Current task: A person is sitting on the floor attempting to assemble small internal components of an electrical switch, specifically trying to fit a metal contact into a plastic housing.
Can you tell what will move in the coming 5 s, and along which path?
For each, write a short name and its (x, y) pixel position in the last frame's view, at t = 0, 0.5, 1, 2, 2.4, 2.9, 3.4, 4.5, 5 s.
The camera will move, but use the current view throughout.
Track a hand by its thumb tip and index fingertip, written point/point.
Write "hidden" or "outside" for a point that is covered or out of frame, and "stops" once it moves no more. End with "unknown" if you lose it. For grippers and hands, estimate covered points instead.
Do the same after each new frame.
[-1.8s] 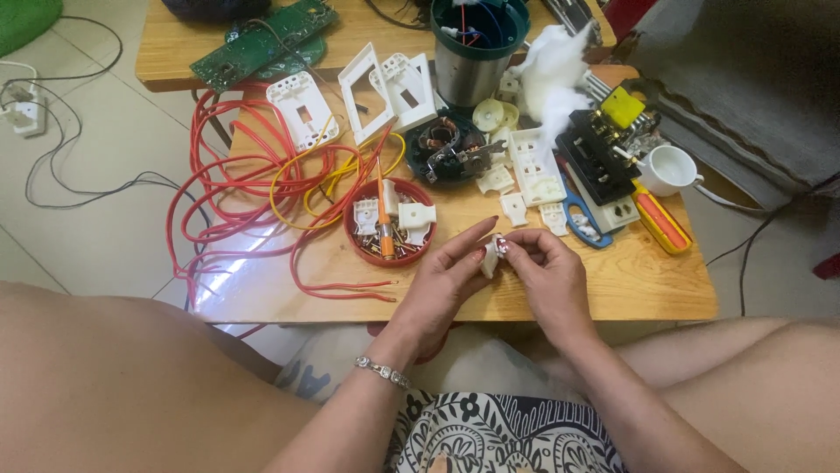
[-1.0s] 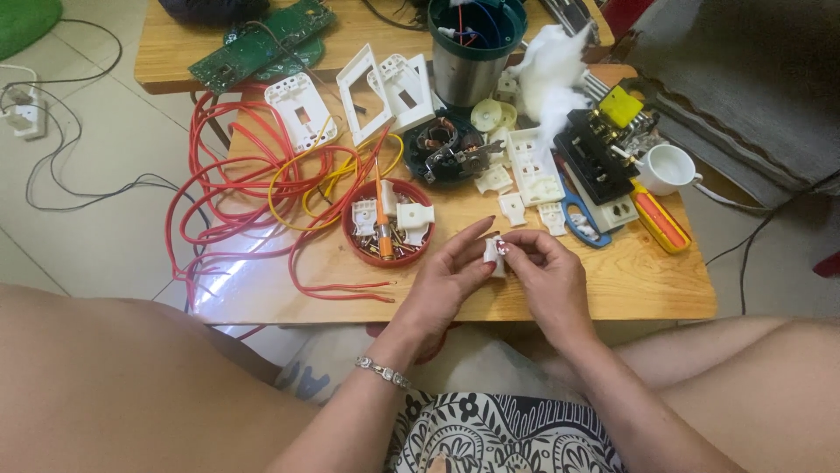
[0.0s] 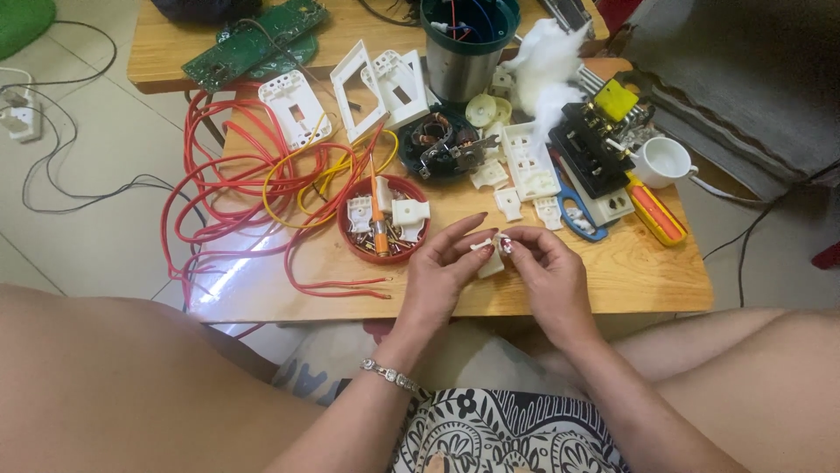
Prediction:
white plastic plug housing half: (490, 256) (497, 253) (494, 243) (493, 247) (488, 244) (491, 242) (485, 231) stops
left hand: (490, 254)/(477, 214) (490, 248)/(478, 225) (492, 251)/(483, 230) (496, 265)/(489, 224) (493, 263)/(482, 220) (492, 262)/(481, 216) (479, 243)/(470, 216) stops
right hand: (506, 247)/(503, 237) (518, 235)/(514, 223) (523, 239)/(519, 233) (501, 244)/(497, 236) (498, 242)/(497, 233) (501, 237)/(500, 230) (503, 243)/(504, 237) (486, 247)/(485, 240) (504, 234)/(501, 230)

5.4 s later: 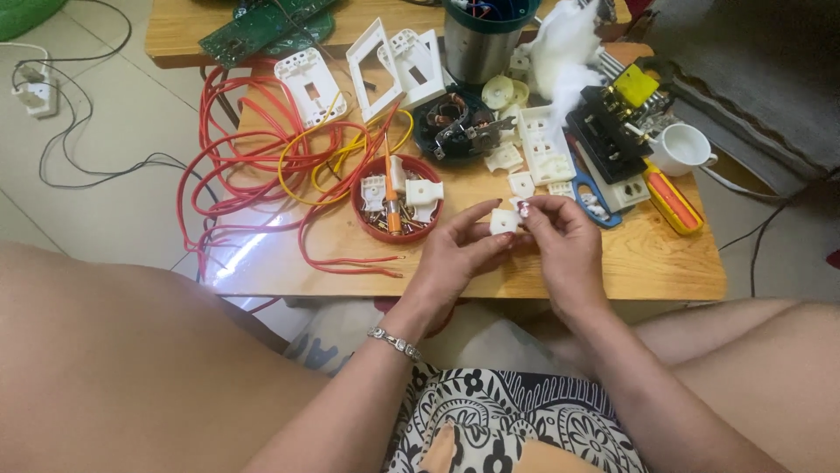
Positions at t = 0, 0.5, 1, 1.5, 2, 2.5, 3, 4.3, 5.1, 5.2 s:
left hand: (509, 240)/(493, 201) (504, 222)/(489, 200) (502, 226)/(488, 209) (515, 237)/(495, 210) (516, 247)/(493, 222) (520, 248)/(502, 222) (516, 242)/(498, 219) (524, 252)/(502, 224) (517, 241)/(505, 215) (512, 239)/(500, 211)
right hand: (526, 209)/(525, 202) (519, 207)/(516, 194) (520, 215)/(518, 205) (522, 215)/(521, 207) (521, 222)/(513, 215) (524, 219)/(518, 212) (519, 216)/(513, 212) (521, 212)/(513, 209) (524, 226)/(521, 222) (525, 228)/(521, 226)

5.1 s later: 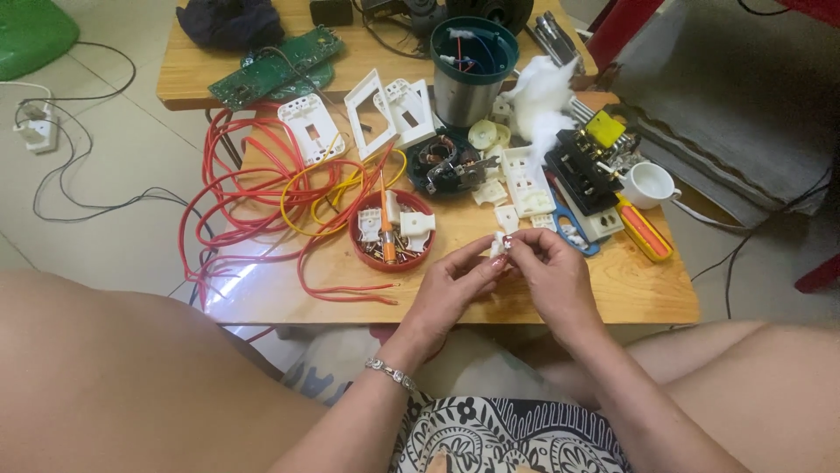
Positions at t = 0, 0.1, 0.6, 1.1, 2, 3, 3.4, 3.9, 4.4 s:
white plastic plug housing half: (497, 247) (494, 246) (490, 247) (493, 248) (491, 243) (481, 237) stops
left hand: (506, 260)/(495, 238) (501, 259)/(489, 234) (502, 261)/(487, 233) (502, 261)/(491, 237) (501, 258)/(488, 227) (492, 245)/(481, 221) (480, 239)/(482, 233) (489, 241)/(484, 231) (498, 257)/(480, 220)
right hand: (512, 248)/(509, 244) (512, 250)/(510, 248) (504, 261)/(502, 254) (506, 253)/(502, 249) (510, 252)/(500, 248) (496, 242)/(486, 235) (493, 247)/(483, 241) (497, 244)/(484, 233) (501, 247)/(497, 244)

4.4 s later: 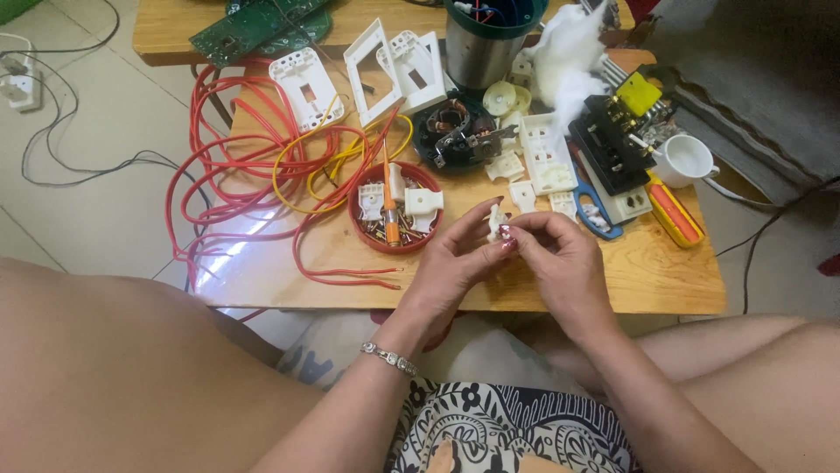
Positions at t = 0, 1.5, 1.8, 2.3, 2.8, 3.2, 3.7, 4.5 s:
left hand: (513, 246)/(493, 201) (506, 241)/(495, 209) (508, 242)/(497, 210) (498, 236)/(495, 207) (499, 228)/(498, 204) (502, 232)/(496, 207) stops

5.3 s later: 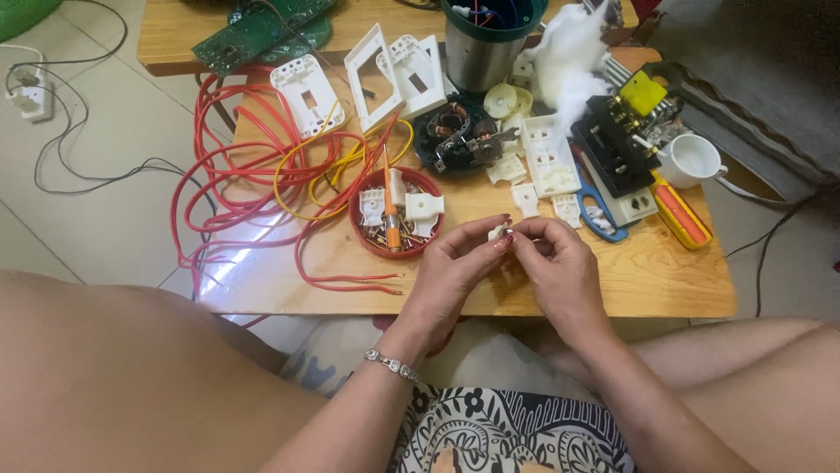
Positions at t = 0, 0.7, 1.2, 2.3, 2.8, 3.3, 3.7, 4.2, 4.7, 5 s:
white plastic plug housing half: (497, 234) (501, 232) (504, 240) (501, 236) (502, 241) (504, 242) (500, 241) (513, 252) (437, 216) (422, 203)
white plastic plug housing half: (525, 200) (525, 200) (525, 200) (525, 200) (525, 200) (525, 200) (525, 200) (525, 200) (523, 201) (496, 224)
left hand: (508, 246)/(501, 217) (508, 247)/(499, 218) (516, 259)/(501, 223) (511, 254)/(499, 223) (515, 258)/(503, 224) (522, 260)/(508, 227) (517, 258)/(503, 226) (538, 271)/(522, 238) (463, 226)/(459, 187) (429, 225)/(419, 179)
right hand: (513, 243)/(512, 240) (516, 244)/(511, 239) (518, 247)/(514, 241) (517, 252)/(510, 241) (519, 262)/(506, 251) (518, 251)/(513, 243) (523, 256)/(512, 245) (543, 239)/(546, 234) (536, 243)/(526, 215) (536, 242)/(517, 230)

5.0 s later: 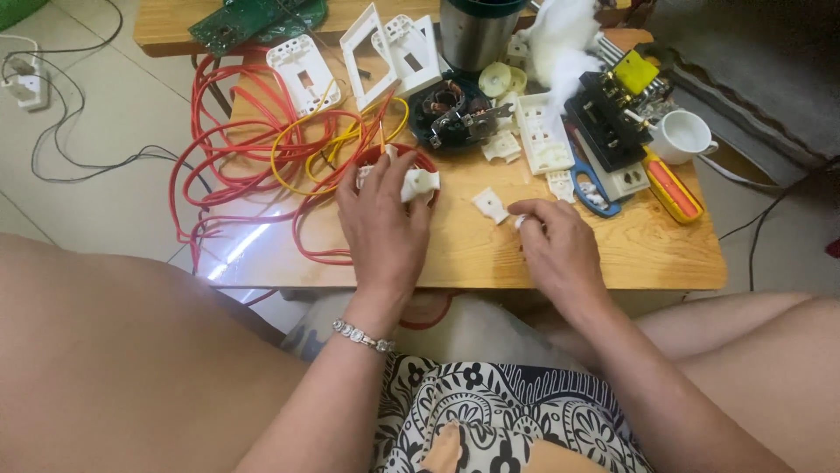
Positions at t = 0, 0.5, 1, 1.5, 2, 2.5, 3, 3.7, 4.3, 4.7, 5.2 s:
white plastic plug housing half: (490, 205) (494, 216) (493, 212) (491, 211) (497, 214) (500, 215) (500, 215) (505, 219) (502, 216) (508, 219) (509, 222)
small white cotton wad: (520, 222) (517, 223) (525, 227) (515, 218) (506, 213) (506, 218) (508, 213) (511, 206) hidden hidden hidden
left hand: (424, 204)/(414, 157) (493, 234)/(497, 195) (498, 226)/(479, 200) (484, 217)/(477, 199) (497, 233)/(488, 204) (500, 234)/(491, 206) (500, 233)/(491, 206) (504, 236)/(501, 208) (509, 231)/(495, 198) (513, 235)/(501, 206) (517, 236)/(507, 206)
right hand: (529, 221)/(511, 211) (503, 231)/(511, 219) (504, 236)/(516, 228) (515, 227)/(502, 212) (514, 216)/(509, 204) (513, 219)/(516, 213) (516, 218)/(514, 214) (514, 208)/(509, 198) (513, 207)/(508, 200) (517, 211)/(512, 204) (521, 213)/(515, 206)

